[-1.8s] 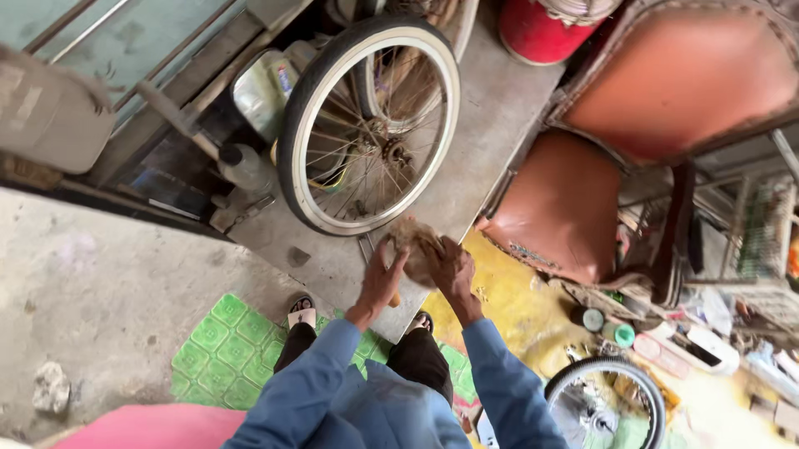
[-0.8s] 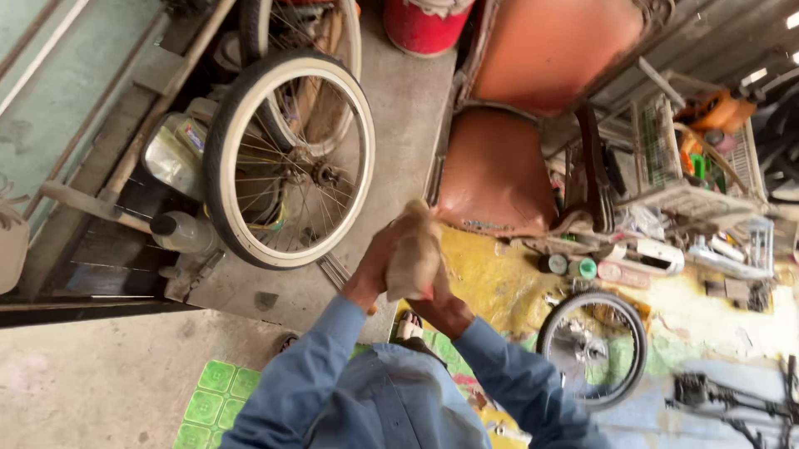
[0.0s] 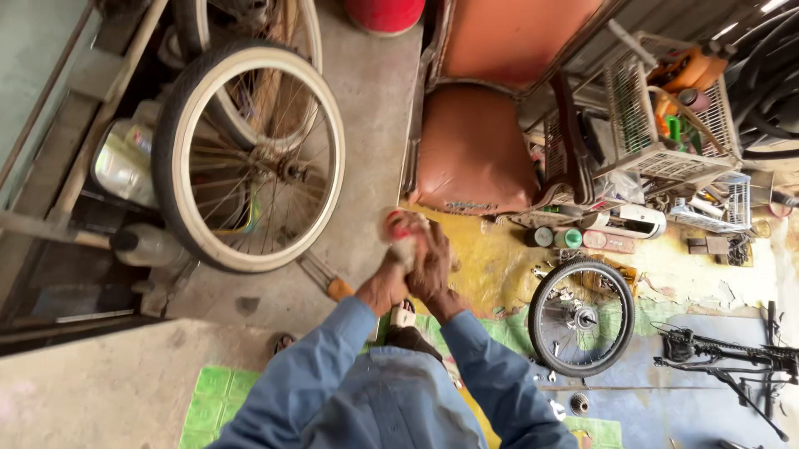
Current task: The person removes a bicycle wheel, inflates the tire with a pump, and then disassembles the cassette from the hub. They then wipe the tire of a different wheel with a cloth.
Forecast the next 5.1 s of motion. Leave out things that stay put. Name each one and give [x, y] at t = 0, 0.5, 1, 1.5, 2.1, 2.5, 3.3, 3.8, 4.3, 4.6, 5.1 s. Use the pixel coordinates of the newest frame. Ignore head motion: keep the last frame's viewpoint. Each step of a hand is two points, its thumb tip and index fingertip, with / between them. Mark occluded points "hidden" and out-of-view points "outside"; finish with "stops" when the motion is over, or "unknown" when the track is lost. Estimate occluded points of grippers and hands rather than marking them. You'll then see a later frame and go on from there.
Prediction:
white-rimmed bicycle wheel: [250, 157] [250, 157] [250, 157] [250, 157] [271, 146] [326, 153] [297, 155] [304, 160] [316, 169] [313, 159] [306, 160]
beige and red cloth rag: [404, 237] [435, 166] [401, 188] [364, 228] [358, 199] [361, 199] [368, 201] stops
small wooden brush: [340, 289] [340, 289] [340, 289] [340, 289] [340, 289] [339, 288] [336, 286] [357, 262] [337, 187] [313, 165] [303, 164]
left hand: [412, 237]/[427, 237] [356, 175]/[415, 167] [384, 201]/[387, 195] [210, 151]/[145, 136] [245, 148]/[205, 134] [341, 180]/[309, 154] [286, 180]/[253, 158] [292, 177]/[275, 162] [291, 174]/[283, 184] [286, 160]/[280, 177] [281, 149]/[278, 164]
right hand: [410, 238]/[409, 215] [439, 190]/[445, 171] [428, 164]/[419, 155] [358, 248]/[348, 233] [368, 183]/[371, 186] [376, 201]/[378, 196] [346, 292]/[352, 283] [358, 271]/[361, 263] [339, 205]/[334, 181] [311, 185]/[309, 159] [312, 189]/[299, 158]

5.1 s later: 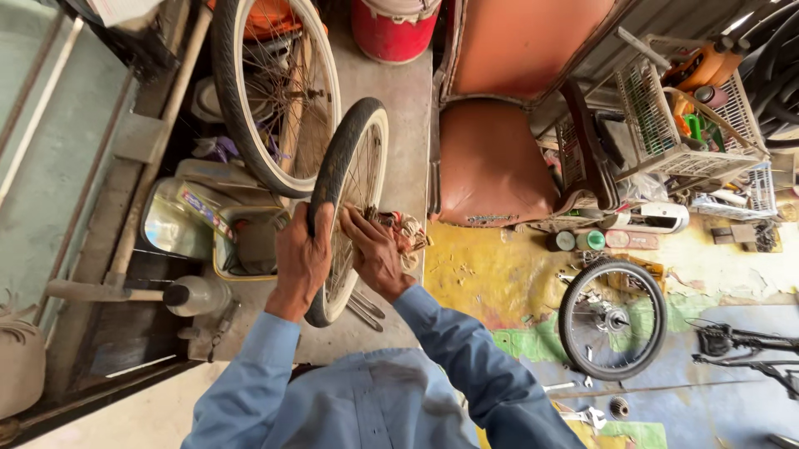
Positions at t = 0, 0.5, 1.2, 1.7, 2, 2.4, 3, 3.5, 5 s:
small wooden brush: [355, 222] [356, 227] [347, 242] [350, 237] [353, 238] [359, 232] [363, 226] [352, 233] [358, 215]
left hand: [329, 207]/[323, 218] [328, 212]/[322, 224] [333, 201]/[321, 196] [338, 180]/[324, 193] [341, 181]/[326, 195] [346, 185]/[332, 197] [354, 196]/[336, 207] [344, 186]/[328, 200] [346, 186]/[329, 198]
right hand: [354, 235]/[341, 208] [352, 230]/[341, 207] [344, 241]/[333, 225] [348, 251]/[336, 225] [354, 252]/[338, 226] [353, 234]/[343, 225] [355, 238]/[339, 225] [352, 241]/[341, 223] [348, 226]/[333, 225]

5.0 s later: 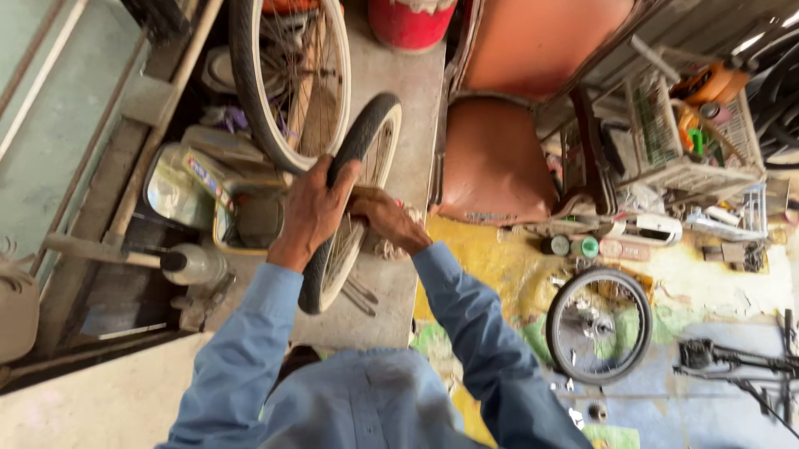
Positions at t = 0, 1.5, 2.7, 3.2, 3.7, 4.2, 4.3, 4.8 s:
small wooden brush: [367, 196] [365, 210] [352, 217] [351, 220] [361, 223] [347, 232] [344, 252] [339, 256]
left hand: [356, 167]/[338, 179] [354, 164]/[337, 177] [351, 153]/[337, 169] [349, 156]/[333, 166] [358, 160]/[343, 174] [352, 150]/[336, 165] stops
right hand: [353, 210]/[339, 208] [349, 211]/[346, 203] [343, 237]/[340, 218] [345, 246]/[335, 224] [354, 238]/[341, 226] [348, 249]/[337, 230] [341, 262]/[331, 241] [348, 270]/[333, 250]

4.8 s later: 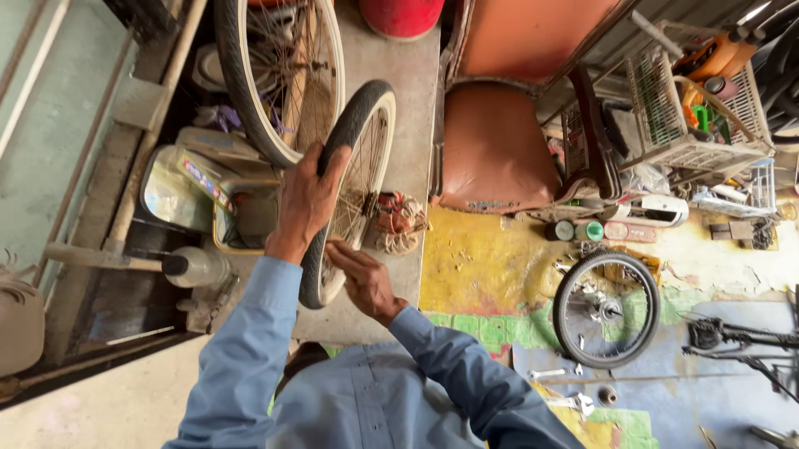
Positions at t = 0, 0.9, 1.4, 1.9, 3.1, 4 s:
white-rimmed bicycle wheel: [348, 195] [347, 210] [335, 215] [334, 209] [336, 220] [338, 224]
small wooden brush: [340, 253] [375, 196] [385, 211] [380, 178] [385, 149] [389, 154]
left hand: [345, 150]/[333, 166] [354, 172]/[339, 178] [335, 168]/[321, 178] [328, 176]/[317, 187] [333, 205]/[320, 217] [340, 218]/[326, 226]
right hand: [349, 267]/[333, 247] [369, 208]/[368, 177] [379, 213]/[376, 193] [379, 182]/[375, 160] [384, 157]/[378, 147] [378, 161]/[375, 146]

